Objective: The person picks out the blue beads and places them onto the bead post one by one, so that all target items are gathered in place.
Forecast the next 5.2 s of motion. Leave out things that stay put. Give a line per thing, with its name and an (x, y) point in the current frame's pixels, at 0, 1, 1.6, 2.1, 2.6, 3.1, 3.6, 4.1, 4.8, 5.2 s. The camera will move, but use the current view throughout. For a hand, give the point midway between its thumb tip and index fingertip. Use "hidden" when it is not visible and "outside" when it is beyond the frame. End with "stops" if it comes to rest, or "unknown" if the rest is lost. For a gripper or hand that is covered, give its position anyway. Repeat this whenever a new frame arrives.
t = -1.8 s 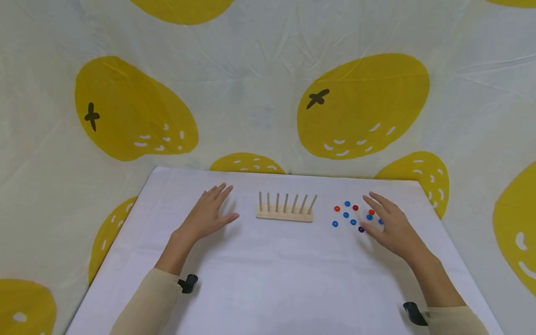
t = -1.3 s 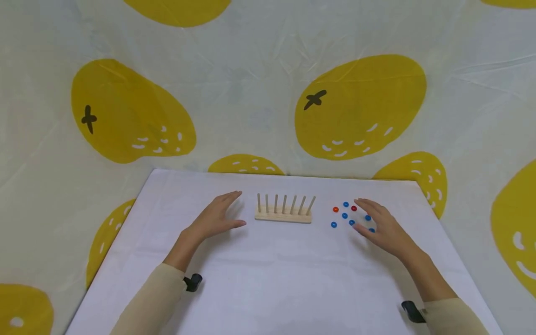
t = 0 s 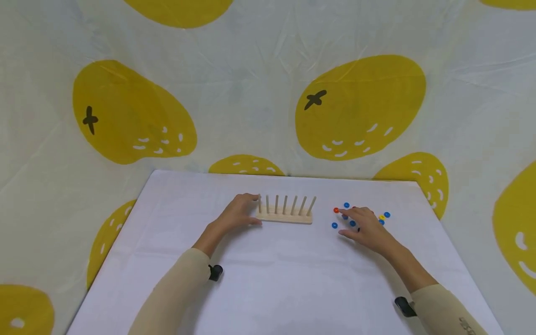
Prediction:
blue bead: (334, 225) (334, 225) (334, 225) (333, 223) (333, 208) (322, 193) (299, 187) (277, 190) (261, 192) (260, 194)
right hand: (346, 224) (340, 228) (339, 228) (338, 227) (338, 210) (327, 196) (304, 191) (281, 193) (265, 195) (263, 197)

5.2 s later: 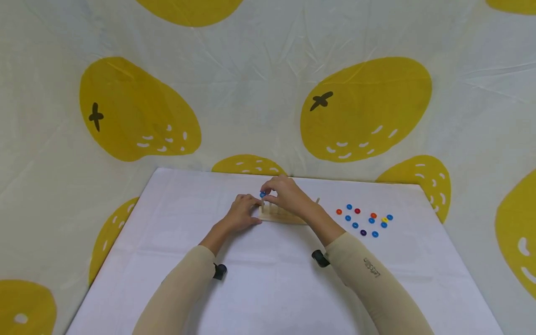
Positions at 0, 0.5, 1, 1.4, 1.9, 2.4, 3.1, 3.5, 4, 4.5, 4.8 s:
blue bead: (263, 195) (263, 195) (263, 211) stops
right hand: (267, 197) (267, 198) (267, 198) (271, 195) (292, 195) (325, 201) (358, 217) (361, 225) stops

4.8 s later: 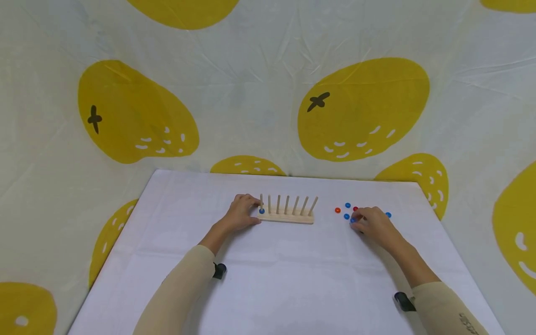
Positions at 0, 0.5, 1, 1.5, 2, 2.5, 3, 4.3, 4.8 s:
blue bead: (353, 220) (344, 212) (327, 202) (305, 193) (288, 191) (271, 192) (263, 193) (262, 195) (262, 209)
right hand: (358, 224) (349, 215) (333, 205) (311, 195) (293, 194) (276, 195) (268, 195) stops

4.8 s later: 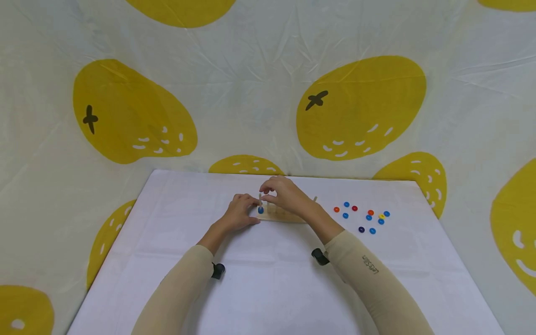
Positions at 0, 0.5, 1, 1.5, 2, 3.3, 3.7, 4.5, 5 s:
blue bead: (373, 231) (373, 231) hidden hidden hidden (373, 229) (374, 229) (366, 207) (339, 192)
right hand: (266, 196) (281, 194) (316, 198) (356, 207) (374, 224) (377, 233) (377, 233) (371, 210) (344, 197)

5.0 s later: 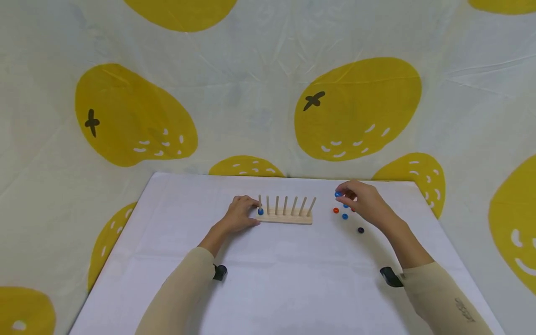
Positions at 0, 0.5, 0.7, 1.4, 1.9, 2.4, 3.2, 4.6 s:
blue bead: (338, 194) (312, 188) (304, 185) (275, 188) (262, 192) (259, 194) (260, 196) (260, 208)
right hand: (343, 198) (317, 191) (309, 189) (279, 191) (266, 194) stops

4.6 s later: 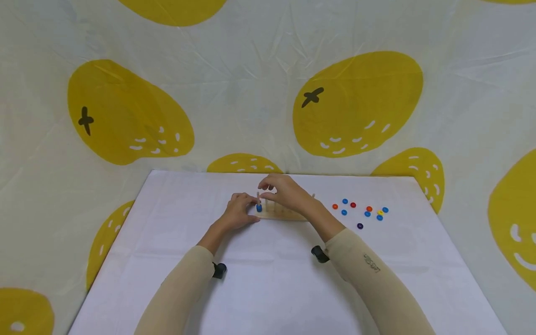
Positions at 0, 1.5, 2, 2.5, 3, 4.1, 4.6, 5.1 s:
blue bead: (343, 212) (343, 212) (344, 211) (343, 212) (344, 211) (325, 187) (299, 182) (272, 186)
right hand: (265, 194) (348, 213) (349, 214) (348, 214) (350, 214) (331, 191) (303, 186) (277, 190)

